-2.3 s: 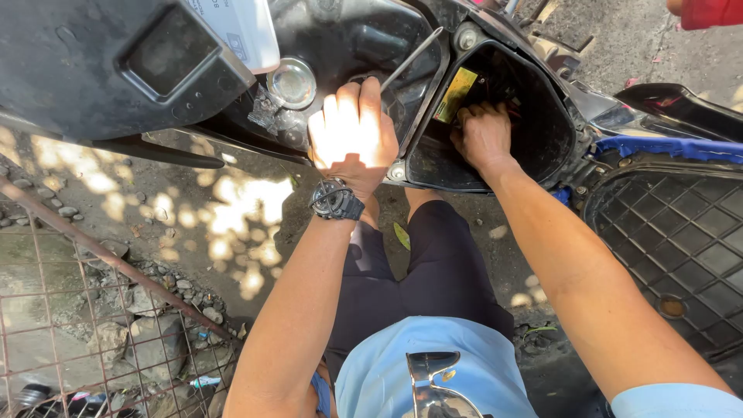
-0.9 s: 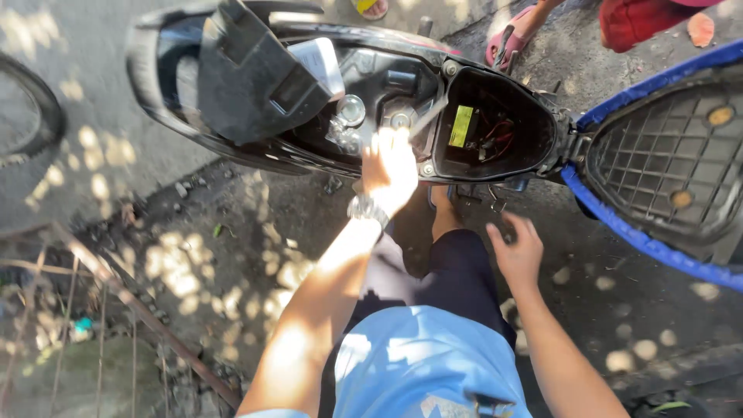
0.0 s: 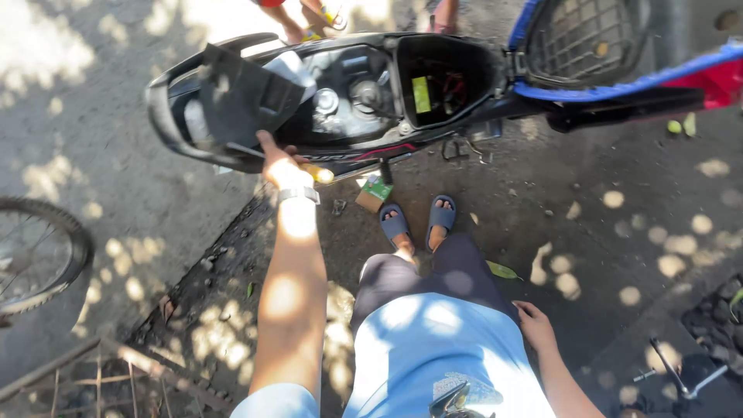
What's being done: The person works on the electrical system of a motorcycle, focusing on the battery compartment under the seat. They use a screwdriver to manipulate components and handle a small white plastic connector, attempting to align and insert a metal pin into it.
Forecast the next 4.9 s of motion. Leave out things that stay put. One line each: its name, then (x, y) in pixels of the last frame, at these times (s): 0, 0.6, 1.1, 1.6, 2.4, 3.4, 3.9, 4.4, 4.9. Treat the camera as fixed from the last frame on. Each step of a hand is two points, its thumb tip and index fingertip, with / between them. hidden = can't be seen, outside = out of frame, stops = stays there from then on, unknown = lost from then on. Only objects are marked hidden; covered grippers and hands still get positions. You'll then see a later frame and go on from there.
yellow-handled screwdriver: (296, 166) (281, 156) (343, 142) (337, 138) (352, 165) (469, 175) (435, 216) (391, 197) (382, 210)
black plastic cover panel: (246, 99) (246, 90) (371, 96) (354, 91) stops
left hand: (260, 132)/(285, 147) (255, 130)/(262, 144) (347, 119)/(347, 126) (339, 126)/(344, 124) (350, 132)/(352, 150) (483, 173)/(475, 184) (443, 216)/(442, 228) (404, 199)/(397, 209) (394, 215)/(388, 224)
right hand: (515, 304)/(510, 304) (528, 340)/(528, 337) (535, 332)/(528, 333) (518, 363)/(512, 358) (518, 332)/(508, 331) (624, 250)/(612, 251) outside (735, 110)/outside (733, 103)/outside

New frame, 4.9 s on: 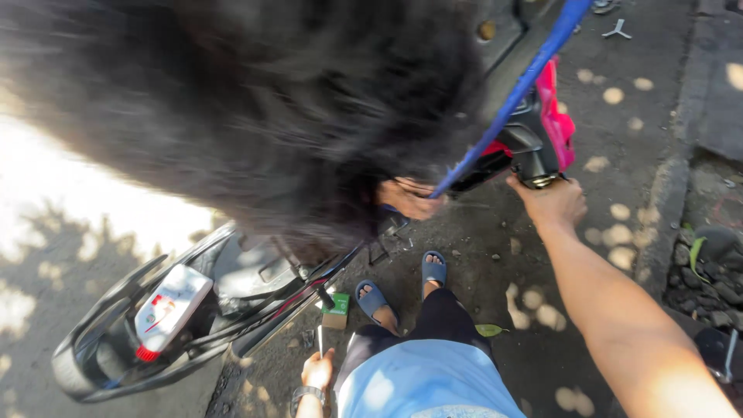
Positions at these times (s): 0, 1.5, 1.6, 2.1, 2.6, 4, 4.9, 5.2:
right hand: (508, 178)/(543, 187) (520, 174)/(559, 174) (519, 175)/(557, 178) (518, 175)/(558, 186) (524, 168)/(566, 179) (524, 174)/(569, 173) (565, 179)/(576, 188) (578, 180)/(575, 181)

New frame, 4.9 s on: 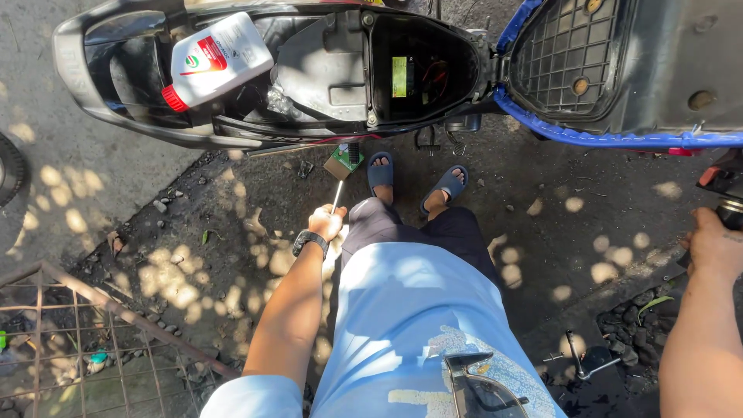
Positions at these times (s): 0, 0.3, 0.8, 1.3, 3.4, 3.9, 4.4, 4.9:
yellow-handled screwdriver: (336, 203) (335, 204) (335, 202) (332, 204) (329, 203) (331, 205) (420, 161) (741, 164)
left hand: (343, 209)/(342, 216) (343, 209)/(342, 219) (345, 206)/(342, 215) (342, 207)/(337, 219) (336, 209)/(333, 220) (339, 209)/(336, 218) (440, 170)/(421, 176) outside
right hand: (698, 205)/(699, 220) (704, 214)/(695, 211) (706, 219)/(704, 234) (699, 256)/(704, 243) (722, 219)/(714, 232) (707, 198)/(709, 202) (638, 172)/(668, 188) (680, 196)/(695, 201)

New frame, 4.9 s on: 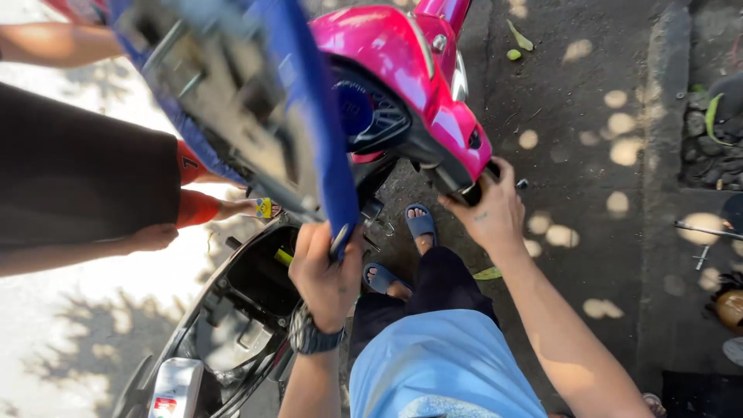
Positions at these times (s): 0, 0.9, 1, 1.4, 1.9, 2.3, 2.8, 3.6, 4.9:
yellow-handled screwdriver: (336, 246) (339, 303) (340, 321) (342, 365) (365, 383) (357, 363) (356, 358) stops
small metal clipper tool: hidden hidden hidden hidden hidden hidden (308, 221) (286, 221) (253, 226)
left hand: (357, 228)/(345, 231) (345, 299)/(337, 289) (344, 320)/(340, 319) (345, 363)/(347, 367) (365, 375)/(373, 379) (355, 354)/(366, 355) (356, 348)/(365, 352) stops
right hand: (439, 203)/(472, 181) (427, 210)/(438, 190) (395, 236)/(416, 218) (297, 270)/(297, 261) (317, 233)/(310, 216) (320, 226)/(321, 213) (314, 224)/(307, 214) (292, 232)/(283, 218) (247, 227)/(258, 229)

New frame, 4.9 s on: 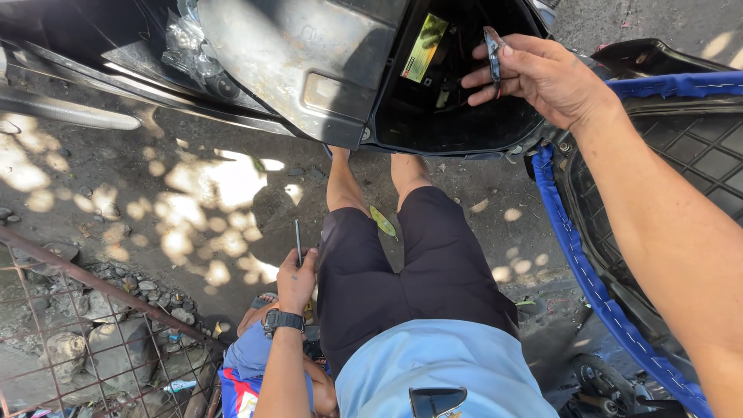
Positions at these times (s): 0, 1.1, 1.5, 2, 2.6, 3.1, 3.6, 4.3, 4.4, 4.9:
yellow-handled screwdriver: (298, 254) (299, 255) (297, 255) (296, 254) (295, 255) (298, 256) (298, 256) (282, 250) (278, 245) (210, 57)
small metal clipper tool: (493, 58) (496, 62) (500, 67) (507, 77) (504, 79) (506, 79) (506, 83) (516, 89) (513, 91) (476, 103)
left hand: (313, 249)/(314, 257) (312, 251)/(313, 257) (311, 251)/(313, 260) (310, 250)/(311, 258) (309, 250)/(310, 258) (311, 252)/(312, 260) (311, 254)/(311, 261) (295, 252)/(296, 253) (291, 247)/(290, 249) (207, 122)/(179, 46)
right hand: (498, 55)/(474, 60) (502, 62)/(478, 61) (504, 71)/(483, 71) (507, 77)/(492, 84) (508, 76)/(484, 81) (510, 76)/(484, 76) (511, 78)/(485, 82) (515, 87)/(498, 85) (512, 94)/(497, 90) (470, 108)/(462, 106)

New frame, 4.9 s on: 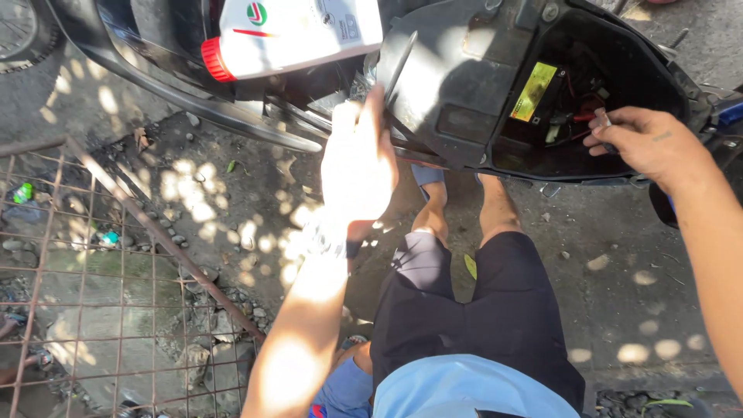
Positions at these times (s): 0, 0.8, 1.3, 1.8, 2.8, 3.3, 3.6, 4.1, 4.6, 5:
yellow-handled screwdriver: (385, 95) (362, 53) stops
small metal clipper tool: (604, 125) (590, 122) (601, 97) (599, 112) (595, 137) (598, 135) (590, 141) stops
left hand: (382, 137)/(376, 84) (442, 87)/(438, 61) (534, 123)/(536, 128) (526, 133)/(531, 129) (559, 121)/(556, 113) (571, 119)/(560, 108) (561, 118)/(560, 111) (559, 112)/(563, 115) (557, 104)/(560, 118) (554, 113)/(552, 112)
right hand: (597, 130)/(588, 130) (578, 131)/(588, 117) (600, 105)/(598, 98) (580, 117)/(576, 110) (565, 113)/(569, 113) (556, 86)/(571, 98) (562, 100)/(571, 102) (566, 106)/(574, 108) stops

